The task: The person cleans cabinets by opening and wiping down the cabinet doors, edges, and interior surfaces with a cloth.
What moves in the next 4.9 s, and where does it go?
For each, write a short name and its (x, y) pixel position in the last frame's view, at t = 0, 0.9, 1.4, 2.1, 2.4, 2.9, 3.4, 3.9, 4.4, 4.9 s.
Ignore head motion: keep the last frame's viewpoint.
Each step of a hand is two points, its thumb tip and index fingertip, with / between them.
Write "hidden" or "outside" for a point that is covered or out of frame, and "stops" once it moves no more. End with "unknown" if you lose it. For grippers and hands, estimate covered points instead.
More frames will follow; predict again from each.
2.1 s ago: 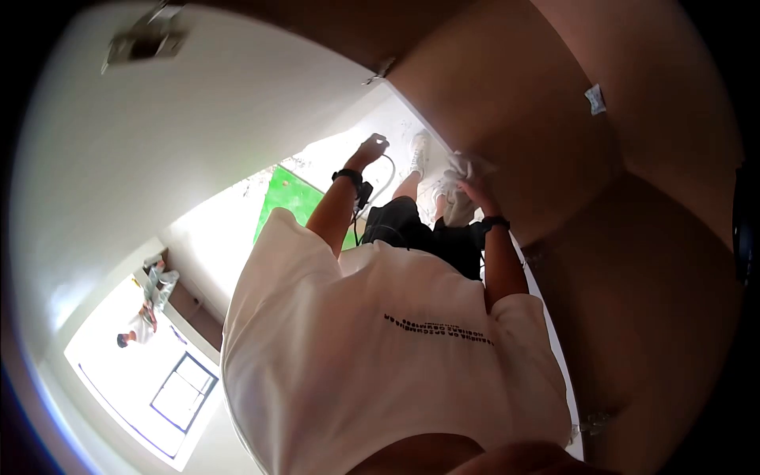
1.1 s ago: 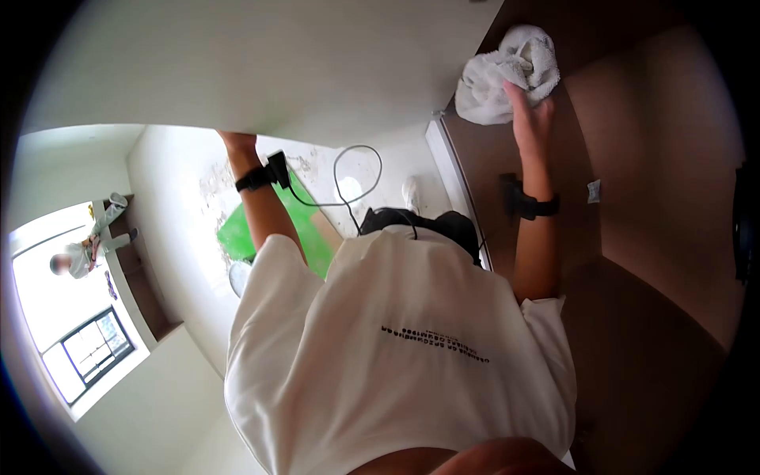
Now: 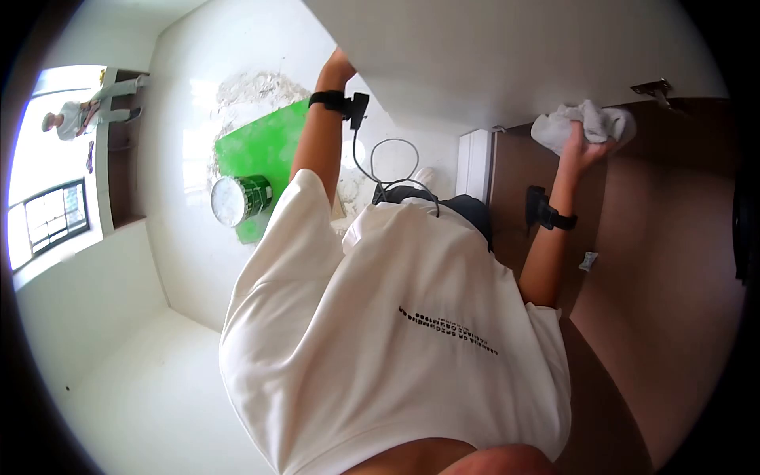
white cleaning cloth: (582, 125) (656, 134) (658, 131) (667, 108) (619, 80) (621, 73) (584, 19) outside (485, 43) (435, 27)
tall white cabinet door: (499, 59) (507, 32) (508, 22) (514, 11) (511, 2) (501, 6) outside outside outside outside
left hand: (379, 40)/(380, 34) (331, 22)/(339, 17) (342, 21)/(353, 18) (332, 11)/(345, 8) (338, 13)/(349, 11) (337, 14)/(352, 13) (328, 19)/(343, 16) (320, 15)/(335, 9) (336, 4)/outside outside
right hand: (575, 113)/(606, 115) (664, 127)/(674, 115) (659, 125)/(678, 109) (656, 95)/(685, 80) (589, 75)/(622, 41) (606, 66)/(630, 34) (571, 24)/outside outside (480, 38)/(501, 16) (433, 22)/(446, 1)

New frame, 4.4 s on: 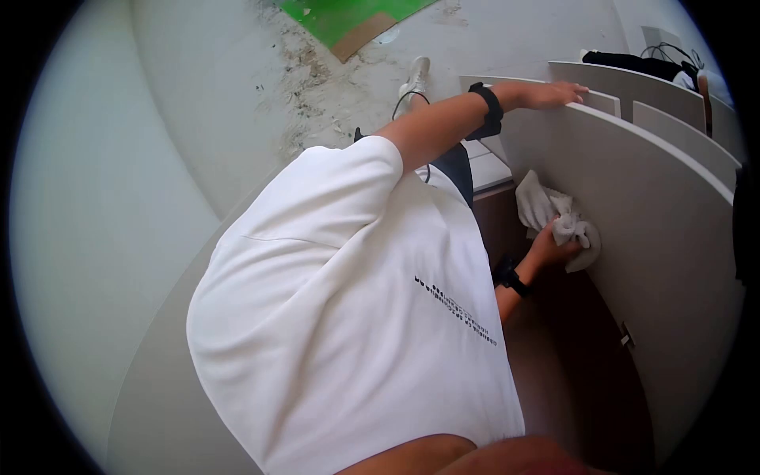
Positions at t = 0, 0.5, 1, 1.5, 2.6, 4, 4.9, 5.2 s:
white cleaning cloth: (558, 217) (563, 194) (567, 182) (569, 198) (542, 114) (480, 55) (657, 92) (612, 158)
tall white cabinet door: (659, 243) (660, 228) (640, 272) (621, 282) (604, 281) hidden hidden hidden
medium white cabinet door: (689, 145) (689, 145) (689, 145) (689, 145) (705, 175) (699, 321) (678, 321) (678, 321)
short white cabinet door: (596, 104) (596, 104) (596, 104) (596, 104) (648, 139) (717, 139) hidden hidden
left hand: (575, 101)/(584, 99) (586, 106)/(588, 95) (579, 132)/(561, 133) (537, 132)/(550, 151) (653, 104)/(677, 150) (650, 61)/(683, 134) (649, 90)/(653, 126) (625, 164)/(618, 175)
right hand: (561, 215)/(580, 227) (566, 192)/(583, 200) (570, 190)/(597, 200) (568, 214)/(586, 272) (555, 135)/(545, 177) (502, 100)/(467, 109) (663, 68)/(658, 103) (609, 132)/(596, 159)

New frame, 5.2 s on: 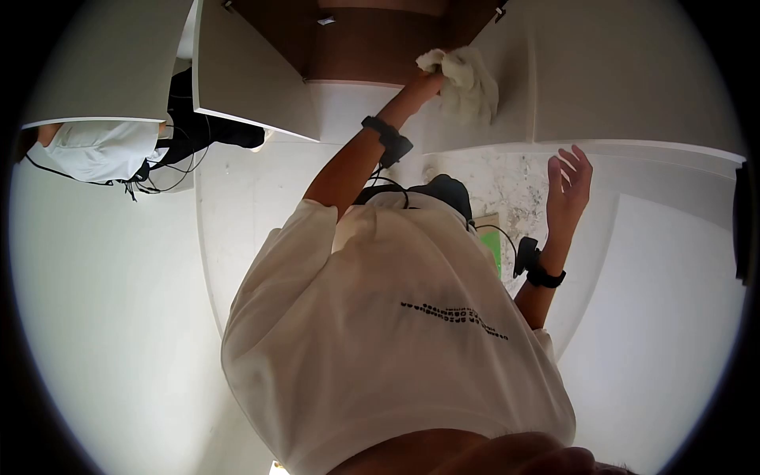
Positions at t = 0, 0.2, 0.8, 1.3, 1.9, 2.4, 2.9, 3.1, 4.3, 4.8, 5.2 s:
white cleaning cloth: (465, 83) (495, 51) (519, 77) (502, 145) (509, 72) (525, 86) (533, 121) (540, 107) (524, 1) (528, 47) (507, 112)
medium white cabinet door: (629, 77) (645, 98) (676, 108) (670, 93) (690, 115) (696, 114) (684, 96) (689, 102) (697, 141) (683, 137) (674, 139)
short white cabinet door: (493, 89) (512, 129) (440, 152) (418, 109) (506, 139) (513, 149) (518, 100) (532, 90) (511, 107) (486, 121) (513, 144)
left hand: (455, 71)/(458, 61) (487, 43)/(490, 38) (533, 91)/(530, 87) (506, 156)/(505, 130) (509, 63)/(507, 67) (530, 59)/(526, 64) (557, 136)/(555, 93) (552, 127)/(541, 78) (560, 30)/outside (537, 66)/(533, 43) (508, 135)/(511, 105)
right hand: (551, 159)/(569, 147) (552, 157)/(562, 147) (554, 158)/(547, 169) (565, 156)/(553, 144) (565, 162)/(554, 153) (568, 166)/(558, 160) (570, 168)/(558, 164) (570, 168)/(556, 167) (576, 166)/(557, 163) (574, 167)/(555, 166) (573, 167)/(553, 171)

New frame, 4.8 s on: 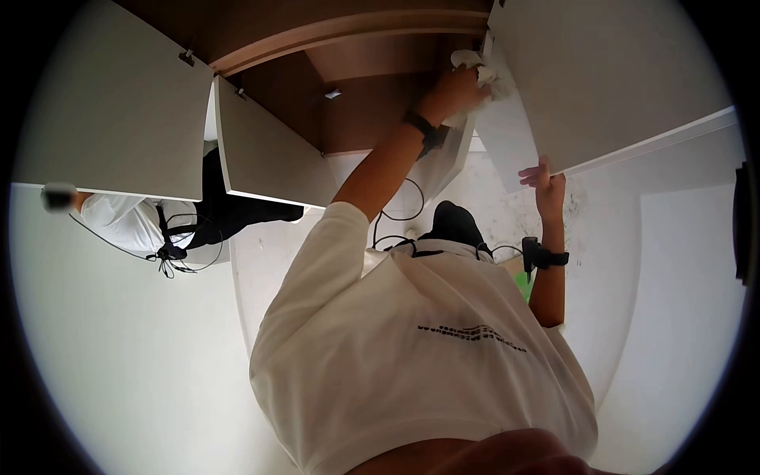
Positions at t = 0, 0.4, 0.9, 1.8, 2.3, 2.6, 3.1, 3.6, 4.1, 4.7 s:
white cleaning cloth: (477, 78) (474, 135) (487, 114) (487, 129) (477, 185) (478, 186) (487, 169) (503, 186) (477, 178) (447, 236)
medium white cabinet door: (600, 77) (591, 85) (602, 84) (587, 104) stops
short white cabinet door: (454, 145) (465, 142) (479, 138) (474, 148) (471, 130) (474, 129) (474, 124) (478, 123) (480, 107) (477, 142)
left hand: (489, 90)/(481, 73) (480, 152)/(477, 129) (506, 131)/(501, 108) (501, 149)/(499, 126) (479, 210)/(487, 181) (481, 212)/(487, 185) (500, 196)/(502, 163) (503, 199)/(498, 156) (459, 191)/(446, 136) (437, 250)/(437, 200)
right hand: (543, 157)/(531, 164) (542, 158)/(530, 169) (534, 181)/(547, 167) (544, 194)/(554, 182) (535, 188)/(543, 184) (522, 186)/(530, 181) (512, 191)/(516, 172) (508, 201)/(519, 175) (503, 170)/(524, 145) (472, 230)/(489, 210)

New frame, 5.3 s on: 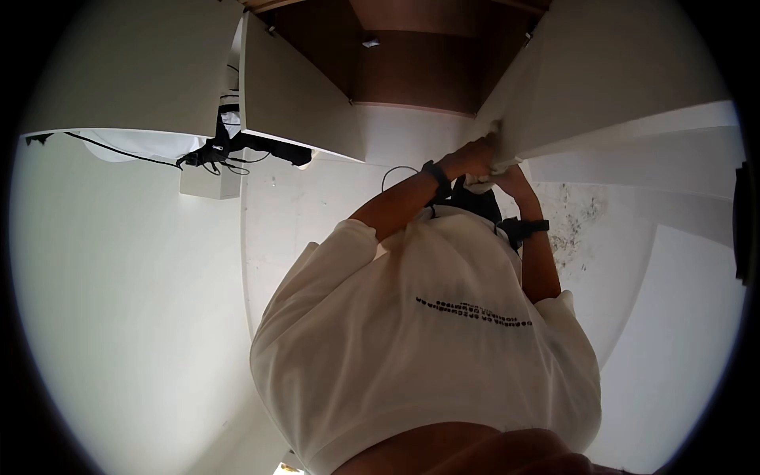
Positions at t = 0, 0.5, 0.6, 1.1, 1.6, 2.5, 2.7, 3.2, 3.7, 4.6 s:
white cleaning cloth: (493, 164) (493, 186) (501, 170) (481, 114) (472, 75) (502, 107) (541, 119) (624, 148) (602, 180) (600, 208)
tall white cabinet door: hidden hidden hidden hidden outside outside outside (622, 34) (636, 58) (657, 85)
medium white cabinet door: (617, 65) (617, 65) (617, 65) (617, 65) (516, 6) outside outside outside (559, 25) (593, 53)
short white cabinet door: (505, 109) (498, 125) (494, 118) (475, 103) (465, 87) stops
left hand: (491, 175)/(491, 139) (478, 183)/(491, 177) (484, 173)/(499, 166) (465, 135)/(473, 104) (461, 62)/(457, 29) (497, 60)/(481, 38) (508, 68)/(491, 48) (528, 92)/(519, 68) (541, 122)/(535, 98) (571, 147)/(553, 110)
right hand: (486, 179)/(488, 146) (501, 189)/(511, 171) (510, 176)/(519, 158) (479, 117)/(488, 105) (463, 78)/(482, 77) (510, 101)/(512, 88) (556, 109)/(556, 97) (628, 128)/(631, 95) (616, 154)/(627, 115) (604, 185)/(616, 134)

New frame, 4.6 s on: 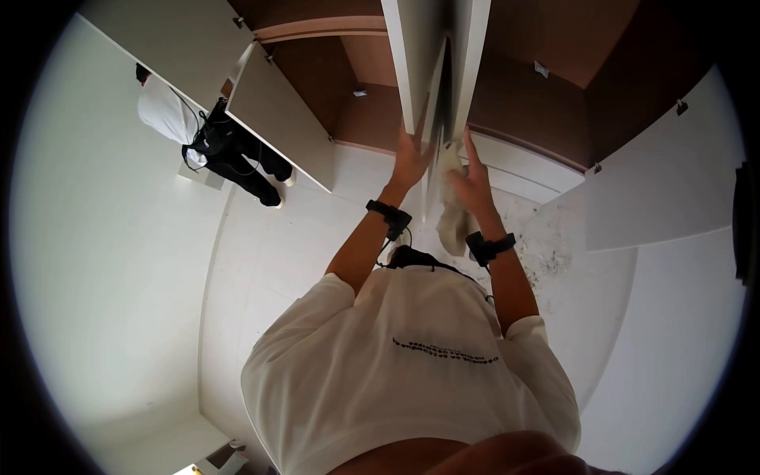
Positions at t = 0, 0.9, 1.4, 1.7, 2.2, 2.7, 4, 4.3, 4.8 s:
white cleaning cloth: (451, 196) (449, 153) (538, 144) (550, 165) (601, 209) (583, 207) (671, 170) (682, 208) (650, 184)
tall white cabinet door: (470, 59) (462, 36) (517, 19) stops
tall white cabinet door: (659, 190) (659, 190) (659, 190) (659, 190) (659, 190) (659, 190) (691, 173) (674, 174) (638, 130)
medium white cabinet door: (412, 53) (447, 39) outside stops
left hand: (435, 146)/(416, 114) (454, 129)/(441, 84) (458, 111)/(452, 89) (478, 163)/(474, 147) (565, 183)/(558, 199) (547, 164)/(545, 164) (657, 186)/(656, 144) (669, 225)/(671, 182) (646, 196)/(636, 156)
right hand: (455, 174)/(472, 128) (449, 130)/(458, 90) (554, 133)/(558, 130) (556, 174)/(564, 165) (608, 197)/(623, 200) (617, 252)/(623, 254) (696, 180)/(720, 188) (677, 211)/(695, 201) (640, 178)/(653, 159)

